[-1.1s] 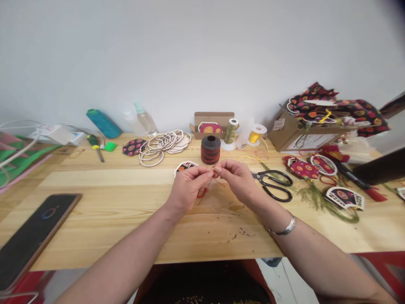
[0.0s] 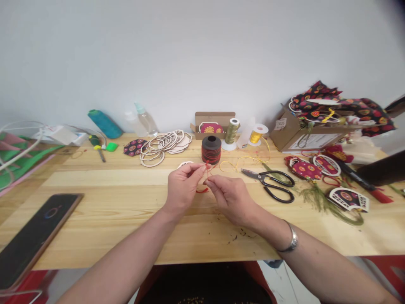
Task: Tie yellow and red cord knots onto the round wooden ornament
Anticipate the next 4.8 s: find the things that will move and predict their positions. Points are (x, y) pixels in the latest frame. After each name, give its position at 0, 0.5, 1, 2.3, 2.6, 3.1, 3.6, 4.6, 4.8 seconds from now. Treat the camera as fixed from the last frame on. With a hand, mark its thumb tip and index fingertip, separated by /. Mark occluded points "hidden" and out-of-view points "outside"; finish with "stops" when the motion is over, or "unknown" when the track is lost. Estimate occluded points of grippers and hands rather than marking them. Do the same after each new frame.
red cord with yellow knot: (206, 175) (205, 176) (205, 176) (205, 179) (210, 174) (215, 176) (213, 177) (200, 182) (202, 179)
left hand: (206, 168)/(207, 166) (206, 168)/(206, 166) (206, 168)/(206, 166) (207, 166)/(209, 168) (213, 169)/(213, 170) (218, 175)/(219, 176) (216, 170)/(211, 186) (202, 162)/(201, 167) (203, 163)/(203, 168)
right hand: (210, 185)/(209, 194) (210, 190)/(210, 199) (209, 194)/(208, 200) (201, 231)/(203, 222) (218, 167)/(214, 163) (217, 167)/(219, 175) (215, 169)/(215, 174) (207, 192)/(201, 196) (201, 205)/(200, 211)

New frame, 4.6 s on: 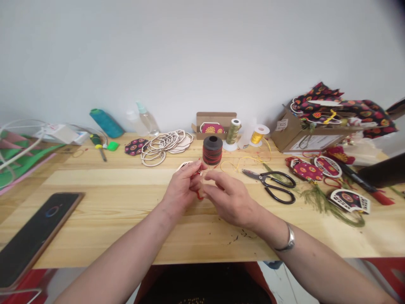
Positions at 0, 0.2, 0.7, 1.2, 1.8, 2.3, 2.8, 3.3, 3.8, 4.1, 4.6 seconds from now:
red cord with yellow knot: (201, 182) (203, 179) (205, 180) (210, 176) (227, 167) (231, 170) (207, 177) (204, 185) (199, 195) stops
left hand: (203, 162)/(202, 167) (204, 163)/(204, 168) (206, 164)/(205, 171) (217, 170)/(215, 176) (222, 180)/(225, 184) (220, 174)/(224, 182) (216, 175)/(213, 177) (209, 170)/(211, 170) (212, 170)/(213, 171) (216, 172)/(217, 175) (188, 153)/(189, 161)
right hand: (208, 192)/(202, 196) (202, 205)/(200, 211) (195, 217)/(199, 219) (218, 168)/(215, 164) (238, 149)/(239, 156) (243, 148)/(242, 155) (207, 193)/(209, 197) (196, 217)/(202, 219) (189, 237)/(196, 238) (190, 239)/(195, 239) (199, 203)/(206, 202)

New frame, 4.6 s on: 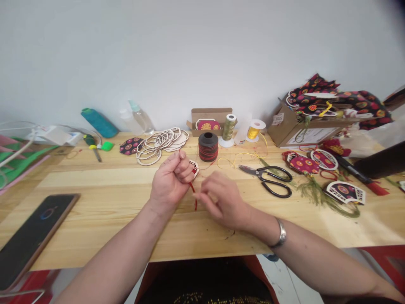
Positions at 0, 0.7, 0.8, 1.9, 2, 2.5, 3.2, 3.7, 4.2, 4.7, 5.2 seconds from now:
red cord with yellow knot: (194, 190) (210, 178) (216, 184) (210, 170) (210, 171) (210, 180) stops
left hand: (182, 151)/(183, 158) (134, 133)/(147, 137) (159, 139)/(168, 137) (213, 171)/(218, 175) (213, 172)/(219, 175) (215, 173)/(217, 173) (212, 170)/(216, 174) stops
right hand: (194, 200)/(201, 199) (222, 174)/(221, 180) (227, 174)/(225, 181) (215, 164)/(213, 168) (215, 164)/(215, 169) (210, 167)/(212, 173) stops

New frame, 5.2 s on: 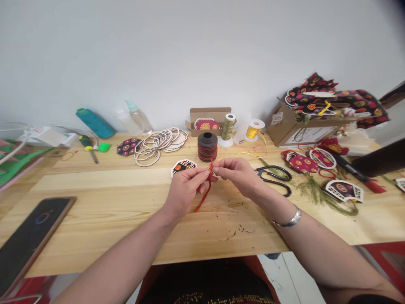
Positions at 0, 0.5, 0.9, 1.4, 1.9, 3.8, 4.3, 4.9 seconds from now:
red cord with yellow knot: (210, 182) (210, 181) (209, 180) (215, 181) (218, 181) (205, 179) (208, 182) (212, 173)
left hand: (211, 171)/(215, 174) (210, 171)/(213, 173) (209, 171)/(212, 175) (210, 173)/(214, 176) (211, 174)/(212, 174) (204, 164)/(204, 166) (211, 169)/(213, 168) (213, 172)/(216, 173)

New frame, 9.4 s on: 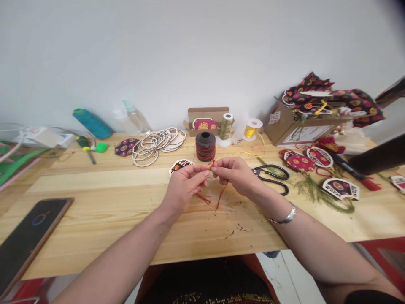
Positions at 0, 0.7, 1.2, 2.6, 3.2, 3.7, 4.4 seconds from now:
red cord with yellow knot: (210, 168) (210, 168) (210, 169) (213, 171) (225, 171) (218, 170) (211, 172)
left hand: (212, 172)/(210, 170) (208, 169)/(208, 170) (207, 168)/(207, 171) (218, 182)/(217, 186) (226, 201)/(227, 207) (201, 166)/(204, 164) (211, 172)/(213, 168)
right hand: (209, 169)/(213, 172) (210, 171)/(212, 172) (209, 169)/(211, 172) (215, 162)/(219, 169) (229, 149)/(233, 156) (220, 159)/(225, 165) (209, 168)/(210, 172)

